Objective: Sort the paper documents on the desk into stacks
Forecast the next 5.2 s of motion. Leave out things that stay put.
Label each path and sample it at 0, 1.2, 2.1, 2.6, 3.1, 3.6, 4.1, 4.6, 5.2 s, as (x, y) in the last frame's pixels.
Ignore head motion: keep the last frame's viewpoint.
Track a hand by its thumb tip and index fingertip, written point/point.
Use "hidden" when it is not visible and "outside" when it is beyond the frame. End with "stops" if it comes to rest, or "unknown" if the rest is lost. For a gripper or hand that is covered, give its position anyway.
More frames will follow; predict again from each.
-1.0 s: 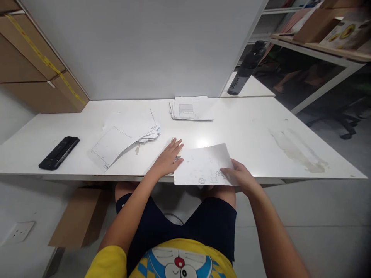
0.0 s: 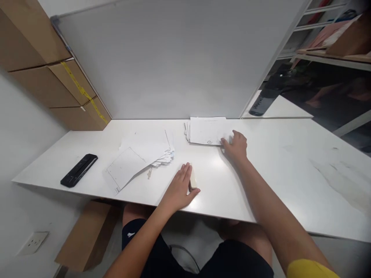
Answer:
white paper sheets with printed border: (126, 168) (119, 178) (138, 163) (130, 162) (163, 167) (177, 168) (181, 169) (169, 164) hidden
left hand: (199, 190)/(192, 165) (129, 184)/(133, 178) (146, 174)/(146, 164) (128, 173)/(129, 184) (138, 173)/(142, 171) (157, 166)/(157, 164) (164, 169)/(165, 165) (168, 167)/(170, 170) unknown

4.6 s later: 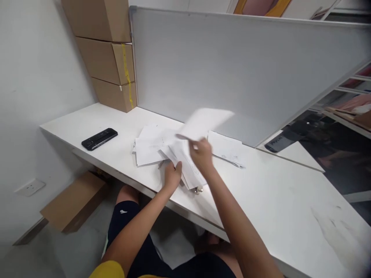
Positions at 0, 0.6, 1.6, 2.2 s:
white paper sheets with printed border: (188, 158) hidden (229, 237) (231, 203)
right hand: (183, 147)/(178, 143) (234, 224)/(239, 189) (239, 247)/(235, 243) (236, 220)/(232, 214)

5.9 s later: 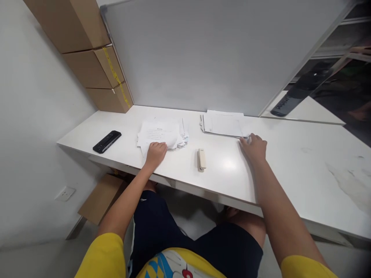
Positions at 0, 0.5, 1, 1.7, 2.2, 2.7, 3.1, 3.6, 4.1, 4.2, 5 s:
white paper sheets with heading and text: (159, 134) (160, 138) (170, 141) (174, 149) (183, 201) (184, 198) (192, 200) (203, 179) (218, 180) (217, 182) (223, 190)
left hand: (166, 147)/(167, 147) (171, 151)/(173, 143) (165, 152)/(170, 139) (165, 151)/(175, 146) (181, 213)/(196, 202) (156, 195)/(151, 182) (168, 204)/(169, 195) (172, 178)/(171, 173) (189, 175)/(181, 160) (190, 177)/(185, 165) (186, 206)/(187, 198)

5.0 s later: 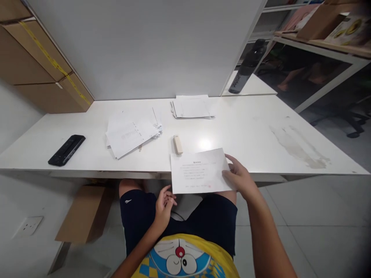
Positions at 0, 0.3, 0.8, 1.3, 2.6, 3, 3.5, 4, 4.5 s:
white paper sheets with heading and text: (200, 171) (203, 162) (204, 154) (201, 106) (188, 105) stops
white paper sheets with printed form: (131, 137) (131, 137) (131, 137) (131, 137) (133, 144) (141, 174) (171, 184) (191, 170) (185, 172)
left hand: (171, 197)/(171, 189) (177, 163)/(179, 156) (188, 146)/(189, 138) (183, 147)/(181, 134) (152, 144)/(152, 133) (135, 185)/(143, 174) (141, 193)/(134, 182) (153, 177)/(152, 168) (152, 178)/(148, 169)
right hand: (224, 171)/(223, 154) (226, 158)/(220, 153) (224, 155)/(220, 152) (224, 113)/(221, 107) unknown

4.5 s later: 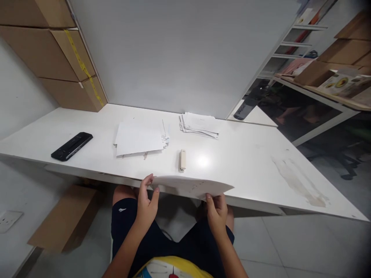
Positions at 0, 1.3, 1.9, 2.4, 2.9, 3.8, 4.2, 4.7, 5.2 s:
white paper sheets with printed form: (190, 187) (205, 184) (208, 176) (206, 120) (205, 120) (202, 122) stops
white paper sheets with faint markings: (139, 138) (139, 138) (139, 138) (139, 138) (139, 138) (127, 138) (128, 139) (139, 128) (156, 195)
left hand: (156, 187)/(152, 177) (184, 175)/(188, 165) (192, 163)/(193, 154) (189, 159)/(188, 150) (187, 159)/(187, 154) (130, 151)/(138, 139) (138, 141)/(137, 135) (131, 137)/(130, 135) (138, 198)/(140, 191)
right hand: (207, 195)/(207, 192) (229, 190)/(224, 183) (231, 171)/(226, 167) (213, 135)/(212, 132) unknown

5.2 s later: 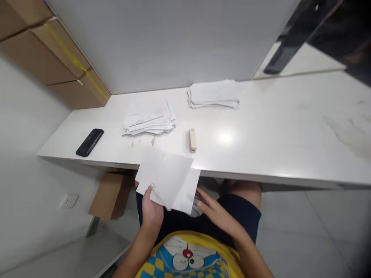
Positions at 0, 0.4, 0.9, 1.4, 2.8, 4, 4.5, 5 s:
white paper sheets with faint markings: (168, 179) (186, 173) (193, 150) (205, 166) (223, 161) (223, 161) (209, 128) (199, 102)
left hand: (150, 184)/(151, 177) (172, 194)/(164, 176) (168, 156)/(156, 140) (174, 152)/(167, 138) (147, 179)/(143, 176) (144, 172)/(132, 169) stops
right hand: (198, 205)/(189, 185) (211, 186)/(209, 176) (222, 157)/(218, 151) (232, 159)/(226, 154) (253, 161)/(253, 155) (218, 184)/(211, 165) unknown

